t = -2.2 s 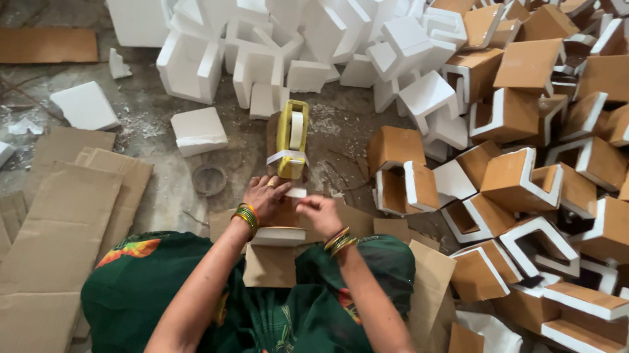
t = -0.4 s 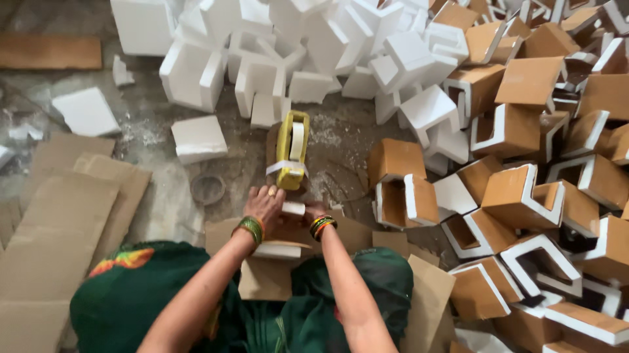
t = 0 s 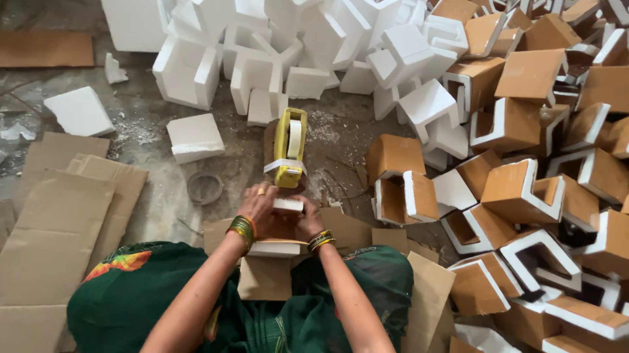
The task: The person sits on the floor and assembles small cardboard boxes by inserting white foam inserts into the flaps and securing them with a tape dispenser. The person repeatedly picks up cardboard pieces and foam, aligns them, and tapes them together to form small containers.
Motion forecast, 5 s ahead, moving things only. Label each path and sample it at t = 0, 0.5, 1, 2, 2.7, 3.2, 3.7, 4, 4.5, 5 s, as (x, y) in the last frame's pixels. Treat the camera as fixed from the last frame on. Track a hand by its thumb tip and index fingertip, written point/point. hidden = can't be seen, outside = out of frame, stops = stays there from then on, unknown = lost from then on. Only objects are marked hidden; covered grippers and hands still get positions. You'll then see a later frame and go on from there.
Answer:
U-shaped foam piece covered in brown cardboard: (275, 229) (289, 224) (288, 229) (287, 232) (290, 236) (288, 225) (280, 207) (284, 220) (273, 225) (273, 227)
left hand: (272, 209)/(274, 188) (268, 212)/(271, 190) (273, 210)/(273, 194) (273, 217)/(273, 196) (275, 218)/(281, 196) (269, 210)/(269, 195) (245, 206)/(237, 197) (237, 235)/(246, 220) (265, 218)/(267, 196) (268, 221)/(263, 205)
right hand: (290, 219)/(288, 201) (302, 218)/(305, 210) (298, 161)/(297, 162) (279, 225)/(284, 222) (287, 201)/(292, 195) (344, 220)/(341, 218) (336, 227)/(308, 222) (305, 224)/(317, 204) (286, 220)/(293, 189) (284, 224)/(292, 211)

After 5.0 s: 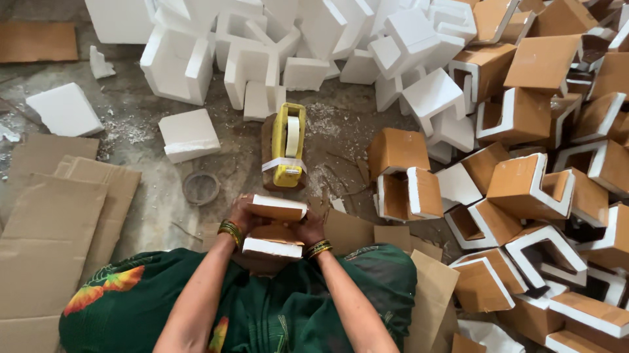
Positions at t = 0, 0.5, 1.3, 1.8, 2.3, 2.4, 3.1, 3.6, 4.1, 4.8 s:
left hand: (270, 222)/(264, 205) (273, 198)/(274, 184) (270, 200)/(270, 189) (269, 216)/(263, 192) (267, 216)/(262, 192) (265, 217)/(262, 192) (269, 216)/(266, 202) (281, 202)/(276, 189) (279, 200)/(277, 191) (278, 209)/(281, 197)
right hand: (286, 224)/(294, 211) (288, 223)/(292, 212) (293, 218)/(295, 200) (294, 214)/(304, 211) (294, 218)/(305, 217) (293, 217)/(305, 217) (291, 219)/(297, 202) (289, 215)/(293, 204) (295, 196)/(294, 192) (288, 158)/(289, 159)

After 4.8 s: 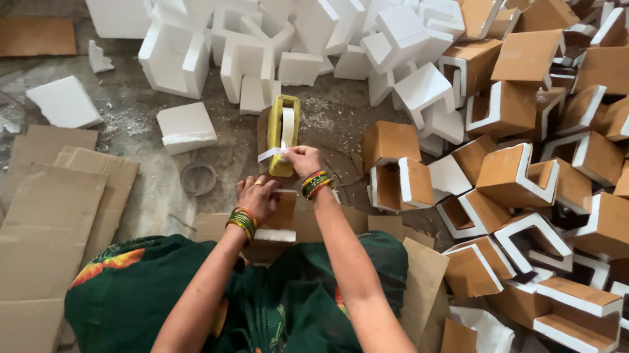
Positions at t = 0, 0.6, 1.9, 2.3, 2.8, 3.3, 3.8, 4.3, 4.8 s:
U-shaped foam piece covered in brown cardboard: (274, 217) (278, 217) (282, 220) (283, 220) (285, 224) (286, 220) (287, 225) (284, 216) (287, 224)
left hand: (276, 198)/(278, 187) (286, 206)/(278, 187) (277, 205)/(276, 179) (264, 200)/(265, 181) (269, 204)/(271, 188) (269, 204)/(272, 188) (273, 205)/(270, 187) (274, 204)/(265, 184) (274, 213)/(274, 190)
right hand: (286, 149)/(287, 150) (289, 212)/(286, 207) (288, 205)/(287, 197) (291, 210)/(291, 203) (292, 154)/(293, 155) (279, 219)/(280, 213) (296, 210)/(293, 211) (276, 177)/(287, 175) (289, 176)/(293, 174)

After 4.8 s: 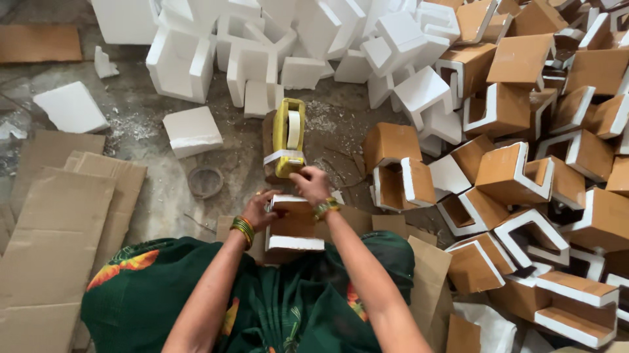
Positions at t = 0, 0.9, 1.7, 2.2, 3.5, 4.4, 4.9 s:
U-shaped foam piece covered in brown cardboard: (295, 225) (277, 228) (276, 213) (284, 208) (289, 203) (285, 209) (289, 216)
left hand: (282, 214)/(281, 192) (268, 232)/(262, 213) (256, 221)/(244, 210) (258, 221)/(247, 209) (277, 222)/(259, 206) (247, 222)/(253, 210) (245, 219)/(253, 206)
right hand: (295, 178)/(299, 176) (290, 212)/(286, 193) (294, 150)/(295, 153) (275, 250)/(275, 248) (284, 235)/(286, 230) (293, 226)/(302, 223) (333, 190)/(318, 187)

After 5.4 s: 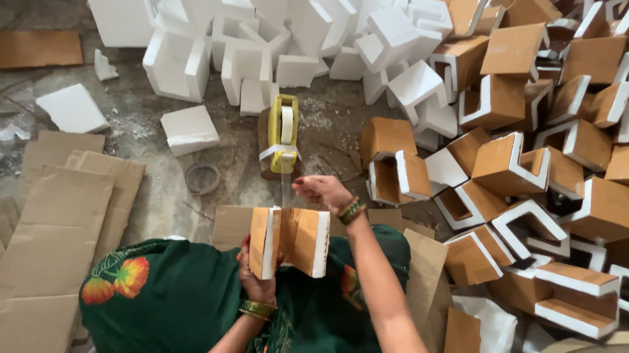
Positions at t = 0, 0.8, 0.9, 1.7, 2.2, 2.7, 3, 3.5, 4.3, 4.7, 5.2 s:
U-shaped foam piece covered in brown cardboard: (289, 242) (303, 303) (305, 308) (295, 258) (603, 49) hidden hidden hidden hidden hidden hidden
brown cardboard strip: (422, 277) (422, 277) (422, 277) (422, 277) (422, 277) (422, 277) (430, 275) (334, 220) (273, 212) (285, 204) (113, 221)
white U-shaped foam piece: (416, 89) (416, 89) (416, 89) (416, 89) (416, 89) (416, 89) (416, 89) (416, 89) (420, 87) (403, 80) (286, 221)
left hand: (242, 250)/(250, 237) (289, 281)/(300, 270) (291, 286)/(301, 274) (272, 260)/(258, 223) (252, 241)/(247, 229) (259, 248)/(258, 238) (263, 249)/(262, 239) (246, 237)/(280, 230) (219, 224)/(243, 219) (236, 224)/(241, 222) (163, 238)/(185, 224)
right hand: (306, 182)/(298, 187) (316, 271)/(294, 254) (317, 276)/(297, 261) (310, 249)/(302, 247) (564, 124)/(527, 123) (410, 237)/(433, 226) (423, 243)/(428, 226) (315, 260)/(311, 258) (420, 90)/(417, 91) (398, 113)/(418, 99) (310, 218)/(308, 207)

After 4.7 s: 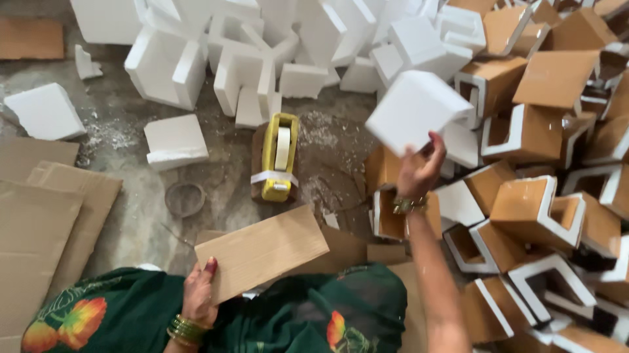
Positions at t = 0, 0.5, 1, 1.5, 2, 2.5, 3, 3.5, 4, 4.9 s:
brown cardboard strip: (261, 253) (38, 280) (70, 295) outside outside outside (248, 302) (246, 295) (255, 285) (263, 273)
white U-shaped foam piece: (418, 113) (261, 273) (254, 245) (258, 262) (257, 251) (254, 255) (261, 262) (266, 268) (273, 251) (268, 249)
left hand: (210, 260)/(216, 255) (110, 289)/(139, 272) (145, 287)/(169, 274) (239, 327)/(256, 302) (237, 255)/(264, 235) (236, 283)/(245, 248) (248, 254)/(244, 252) (256, 251)/(255, 240) (254, 247)/(242, 224) (260, 243)/(253, 227)
right hand: (407, 149)/(434, 136) (291, 268)/(292, 249) (271, 294)/(266, 290) (277, 323)/(285, 300) (309, 279)/(313, 265) (309, 274)/(306, 265) (284, 252)/(284, 253) (280, 255)/(286, 252) (283, 246)/(295, 260) (278, 243)/(292, 227)

